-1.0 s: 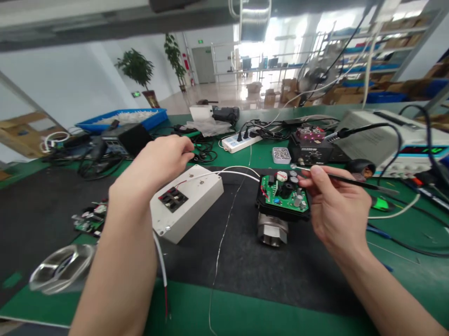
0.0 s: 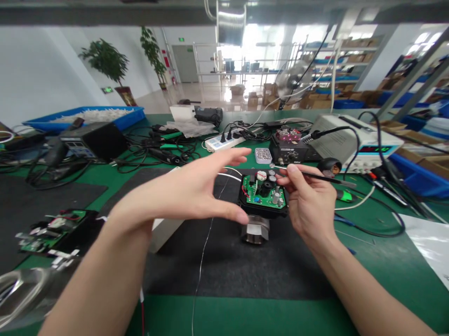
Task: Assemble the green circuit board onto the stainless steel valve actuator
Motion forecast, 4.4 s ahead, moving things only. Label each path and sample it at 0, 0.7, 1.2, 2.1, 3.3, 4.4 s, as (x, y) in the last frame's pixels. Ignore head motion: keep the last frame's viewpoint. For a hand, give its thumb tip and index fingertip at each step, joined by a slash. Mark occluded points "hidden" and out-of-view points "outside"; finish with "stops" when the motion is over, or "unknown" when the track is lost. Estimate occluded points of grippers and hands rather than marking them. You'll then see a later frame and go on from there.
steel valve actuator with green circuit board: (261, 201) (253, 199) (262, 220) (253, 192) (261, 198) (256, 215)
small metal ring: (272, 165) (281, 162) (281, 165) (280, 166) (280, 166) (270, 169)
left hand: (250, 221)/(251, 152) (250, 222)/(260, 174) (252, 235)/(279, 194) (263, 197)/(240, 149) (275, 239)/(262, 174) (246, 242)/(265, 187)

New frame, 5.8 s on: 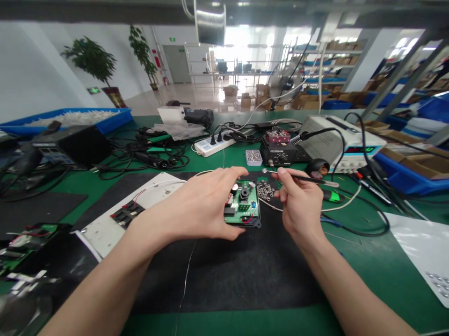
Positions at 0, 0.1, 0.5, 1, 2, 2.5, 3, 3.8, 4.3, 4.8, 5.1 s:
steel valve actuator with green circuit board: (241, 204) (236, 202) (231, 206) (230, 201) (230, 200) (233, 207) (231, 204) (232, 210) stops
metal tweezers: (303, 178) (303, 178) (312, 180) (295, 207) (285, 210) (295, 205) (294, 207) (301, 205) (300, 206) stops
small metal ring: (265, 170) (264, 170) (265, 171) (244, 208) (239, 207) (247, 205) (247, 205) (254, 200) (253, 202) stops
left hand: (238, 226)/(247, 176) (236, 228)/(242, 172) (226, 235)/(240, 184) (235, 240)/(241, 181) (238, 223)/(241, 179) (233, 237)/(242, 181) (226, 231)/(238, 179) (226, 238)/(226, 190) stops
right hand: (278, 167)/(281, 172) (278, 168)/(280, 172) (281, 168)/(282, 173) (263, 202)/(264, 205) (256, 206)/(258, 206) (268, 198)/(270, 201) (267, 199)/(270, 201) (273, 197)/(274, 199) (269, 198)/(273, 200) stops

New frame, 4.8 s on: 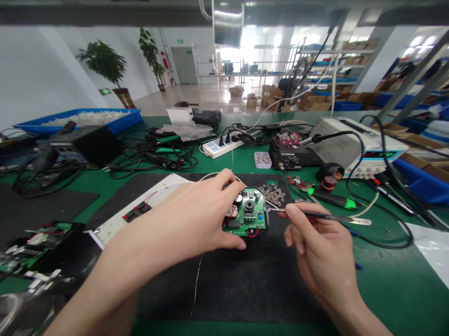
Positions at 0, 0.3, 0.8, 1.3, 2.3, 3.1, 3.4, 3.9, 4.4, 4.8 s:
steel valve actuator with green circuit board: (246, 214) (246, 213) (246, 208) (244, 203) (242, 232) stops
metal tweezers: (319, 216) (318, 215) (309, 199) (302, 190) (296, 216) (307, 225) (310, 226) (316, 238) (320, 241) (319, 246)
small metal ring: (267, 209) (267, 209) (261, 202) (255, 204) (250, 238) stops
left hand: (237, 243)/(239, 197) (237, 243)/(239, 196) (243, 233)/(250, 182) (255, 228)/(241, 181) (246, 247)/(243, 212) stops
right hand: (287, 206)/(289, 207) (285, 206)/(288, 207) (280, 194)/(280, 199) (273, 192)/(273, 198) (265, 218)/(270, 226) (266, 227)/(274, 232) (267, 225)/(274, 232) (268, 237)/(269, 242) (270, 236)/(269, 240) (273, 238)/(272, 243)

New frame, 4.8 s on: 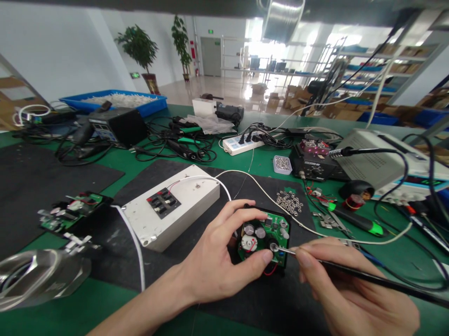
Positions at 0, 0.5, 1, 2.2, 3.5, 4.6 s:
steel valve actuator with green circuit board: (264, 241) (263, 241) (264, 242) (271, 216) (271, 234) (271, 233)
metal tweezers: (361, 274) (363, 279) (367, 289) (350, 238) (353, 248) (355, 260)
small metal ring: (274, 247) (273, 246) (274, 248) (276, 208) (282, 234) (282, 232)
left hand: (267, 255)/(267, 220) (268, 254)/(268, 221) (268, 252)/(267, 221) (274, 200)/(269, 198) (276, 222)/(272, 215) (278, 219)/(271, 213)
right hand: (301, 252)/(303, 259) (298, 252)/(303, 258) (295, 259)/(298, 263) (318, 223)/(306, 215) (315, 236)/(308, 238) (311, 238)/(307, 245)

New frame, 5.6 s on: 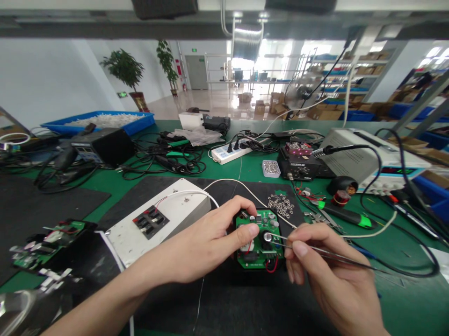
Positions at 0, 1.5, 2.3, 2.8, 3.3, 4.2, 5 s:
steel valve actuator with green circuit board: (258, 241) (257, 237) (259, 228) (257, 228) (258, 221) stops
metal tweezers: (333, 256) (309, 261) (301, 250) (301, 253) (312, 223) (329, 190) (327, 194)
left hand: (263, 224)/(258, 219) (267, 229)/(251, 218) (277, 216)/(255, 203) (268, 216)/(255, 200) (273, 207)/(261, 196) (267, 202)/(256, 194) (271, 203)/(258, 195)
right hand: (292, 239)/(290, 245) (275, 236)/(275, 239) (276, 226)/(275, 231) (275, 228)/(278, 236) (293, 201)/(288, 207) (310, 193)/(307, 208) (307, 194)/(310, 212)

